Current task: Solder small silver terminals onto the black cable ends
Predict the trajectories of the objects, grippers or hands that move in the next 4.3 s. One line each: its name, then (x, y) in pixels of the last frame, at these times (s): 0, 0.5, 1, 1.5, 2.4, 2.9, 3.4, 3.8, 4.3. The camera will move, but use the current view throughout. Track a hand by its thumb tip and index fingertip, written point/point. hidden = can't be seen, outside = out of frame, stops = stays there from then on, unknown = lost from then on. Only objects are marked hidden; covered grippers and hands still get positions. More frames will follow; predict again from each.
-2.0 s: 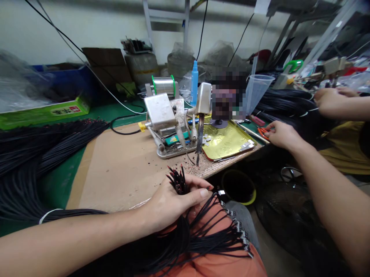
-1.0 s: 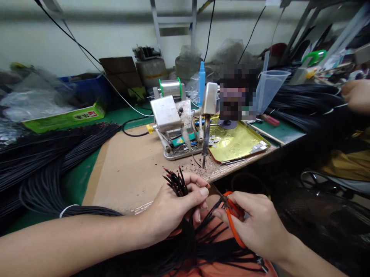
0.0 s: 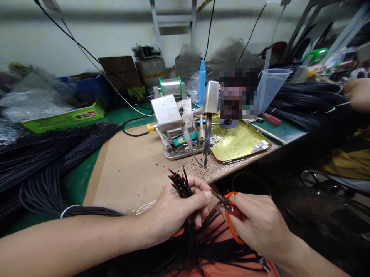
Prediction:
bundle of black cables: (188, 237) (188, 238) (188, 237) (187, 240) (188, 240) (189, 242) (184, 247) (185, 243) (186, 240)
orange-handled scissors: (230, 210) (229, 212) (230, 210) (231, 213) (230, 214) (229, 221) (248, 197) (229, 219) (228, 219)
left hand: (217, 193)/(209, 194) (214, 193)/(209, 195) (214, 192)/(209, 191) (213, 194)/(211, 197) (213, 190)/(209, 197) (213, 194)/(208, 200) (214, 198)/(206, 206) (213, 192)/(208, 199) (215, 194)/(209, 194)
right hand: (230, 208)/(235, 218) (227, 208)/(233, 220) (228, 206)/(234, 218) (227, 207)/(238, 220) (225, 211)/(233, 223) (221, 213)/(231, 228) (230, 193)/(240, 211) (221, 213)/(231, 227) (222, 213)/(230, 225)

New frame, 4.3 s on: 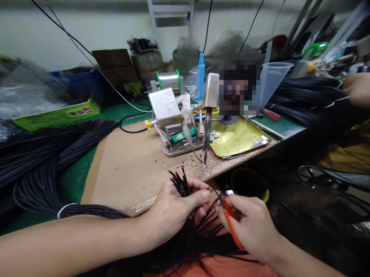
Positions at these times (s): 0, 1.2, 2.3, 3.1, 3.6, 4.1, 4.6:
orange-handled scissors: (228, 214) (228, 213) (228, 214) (259, 175) (279, 128) hidden hidden
left hand: (215, 189)/(209, 190) (213, 189)/(209, 192) (210, 195)/(210, 197) (215, 194)/(209, 194) (220, 189)/(209, 198) (218, 190)/(214, 193) (219, 192)/(215, 196)
right hand: (222, 208)/(230, 220) (224, 205)/(235, 221) (225, 209)/(234, 224) (246, 169)/(250, 175) (283, 121)/(284, 123) (264, 140)/(263, 140) (269, 135)/(263, 138)

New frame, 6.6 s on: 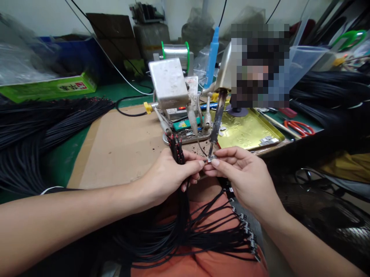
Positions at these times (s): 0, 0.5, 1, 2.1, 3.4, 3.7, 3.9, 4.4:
bundle of black cables: (183, 214) (182, 213) (182, 213) (182, 216) (183, 216) (183, 216) (183, 218) (187, 229)
small silver terminal: (210, 159) (211, 156) (212, 156) (210, 160) (210, 160) (210, 161) (210, 162) (222, 169)
left hand: (207, 162)/(208, 166) (206, 161)/(205, 165) (206, 161)/(205, 166) (208, 164)/(206, 164) (210, 164)/(207, 164) (209, 164)/(207, 165) (210, 165)/(207, 165) (224, 179)/(218, 179)
right hand: (213, 160)/(217, 155) (213, 157)/(216, 151) (214, 157)/(216, 152) (213, 162)/(216, 157) (213, 162)/(216, 157) (215, 162)/(216, 158) (214, 163)/(216, 160) (224, 175)/(229, 169)

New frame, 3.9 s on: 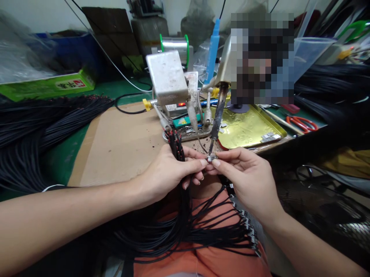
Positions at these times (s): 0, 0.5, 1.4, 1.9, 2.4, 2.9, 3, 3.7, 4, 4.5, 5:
bundle of black cables: (184, 215) (188, 226) (195, 228) (190, 228) (190, 227) (190, 224) (189, 224) (185, 220) (186, 214) (184, 211) (183, 212)
small silver terminal: (210, 158) (223, 166) hidden hidden hidden hidden hidden hidden hidden hidden hidden
small silver terminal: hidden hidden hidden hidden hidden hidden hidden (279, 128) (229, 150) (212, 153) (212, 153)
left hand: (211, 162)/(207, 162) (225, 176)/(219, 176) (228, 185)/(224, 203) (221, 187)/(221, 186) (223, 186)/(221, 187) (223, 187)/(217, 178) (225, 187)/(216, 173) (212, 167)/(209, 163) (210, 158)/(206, 158) (207, 159)/(207, 161) (206, 159)/(205, 159)
right hand: (214, 160)/(217, 157) (225, 172)/(230, 166) (221, 169)/(220, 178) (220, 176)/(222, 179) (221, 181)/(229, 182) (264, 132)/(263, 133) (273, 131)/(273, 130) (288, 121)/(290, 121) (233, 149)/(234, 146) (214, 154)/(217, 149) (214, 154)/(216, 148)

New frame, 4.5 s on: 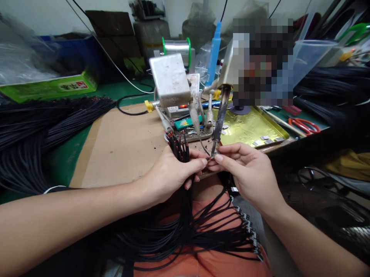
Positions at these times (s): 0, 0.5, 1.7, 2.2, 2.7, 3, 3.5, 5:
bundle of black cables: (186, 214) (186, 214) (187, 217) (188, 217) (188, 218) (188, 218) (192, 225) (197, 235)
small silver terminal: (214, 155) (214, 155) (214, 159) (213, 159) (214, 159) (213, 161) (223, 169) hidden
left hand: (209, 161)/(209, 163) (208, 161)/(207, 161) (212, 166)/(209, 164) (213, 163)/(208, 162) (214, 164)/(210, 164) (213, 165)/(210, 165) (223, 179)/(220, 177) (224, 216)/(215, 201)
right hand: (216, 156)/(219, 151) (216, 157)/(218, 150) (215, 162)/(218, 157) (215, 160)/(217, 156) (216, 161)/(219, 156) (216, 163)/(218, 158) (228, 175)/(226, 169) (269, 143)/(268, 142)

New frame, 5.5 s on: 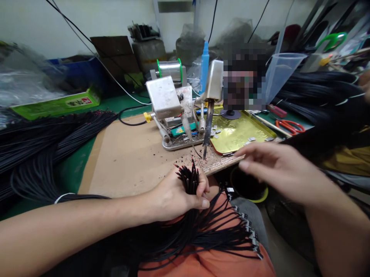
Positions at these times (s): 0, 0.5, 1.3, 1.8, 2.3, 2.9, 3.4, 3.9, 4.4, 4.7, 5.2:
bundle of black cables: (190, 227) (185, 225) (184, 224) (184, 223) (185, 225) (186, 224) (186, 223) (182, 221) (182, 213) stops
small silver terminal: hidden hidden hidden hidden hidden hidden hidden (218, 165) (208, 158) stops
left hand: (213, 207)/(200, 199) (213, 200)/(194, 192) (211, 183)/(206, 180) (219, 180)/(208, 185) (212, 186)/(209, 190) (215, 182)/(209, 186) (218, 191)/(211, 188) (208, 179)/(207, 171) (204, 165)/(202, 164) stops
right hand: (240, 165)/(234, 160) (203, 206)/(203, 218) (208, 186)/(214, 203) (214, 181)/(209, 179) (219, 182)/(216, 187) (221, 178)/(220, 181) (217, 183)/(218, 186) (215, 168)/(211, 161) (209, 159)/(211, 155) stops

